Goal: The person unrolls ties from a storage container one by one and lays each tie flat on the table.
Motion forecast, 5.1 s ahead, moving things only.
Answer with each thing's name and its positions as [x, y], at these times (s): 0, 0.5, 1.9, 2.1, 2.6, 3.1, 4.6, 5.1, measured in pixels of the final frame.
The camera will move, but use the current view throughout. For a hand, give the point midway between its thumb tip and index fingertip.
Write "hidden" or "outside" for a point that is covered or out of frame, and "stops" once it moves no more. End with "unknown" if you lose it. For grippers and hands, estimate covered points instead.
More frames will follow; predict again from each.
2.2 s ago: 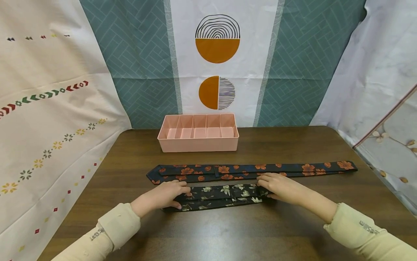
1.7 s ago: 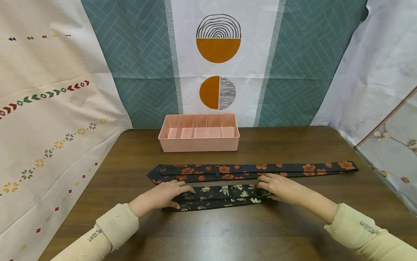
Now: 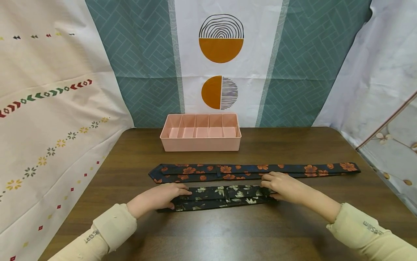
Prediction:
right hand: [264, 193] [266, 192] [274, 195] [274, 194] [276, 193] [279, 193] [287, 195] [290, 193]

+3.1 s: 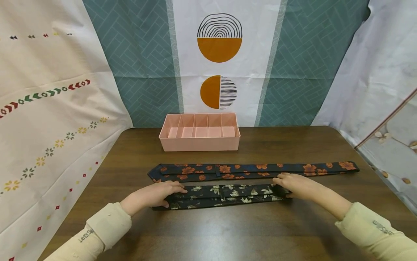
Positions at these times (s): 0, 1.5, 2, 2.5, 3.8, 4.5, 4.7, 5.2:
black tie with pale green floral pattern: [224, 196] [227, 195] [229, 194] [231, 194] [235, 194] [237, 195] stops
right hand: [278, 193] [286, 194] [289, 192] unknown

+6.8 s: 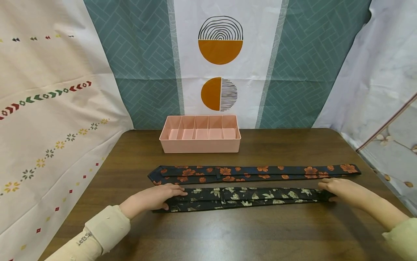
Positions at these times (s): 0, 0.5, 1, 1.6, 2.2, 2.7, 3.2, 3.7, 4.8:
black tie with pale green floral pattern: [244, 197] [246, 197] [247, 196] [248, 196] [250, 196] [251, 196] [252, 196] stops
right hand: [324, 198] [330, 195] [333, 196] [336, 194] [336, 189] [342, 190] [345, 193] [348, 197] [350, 183]

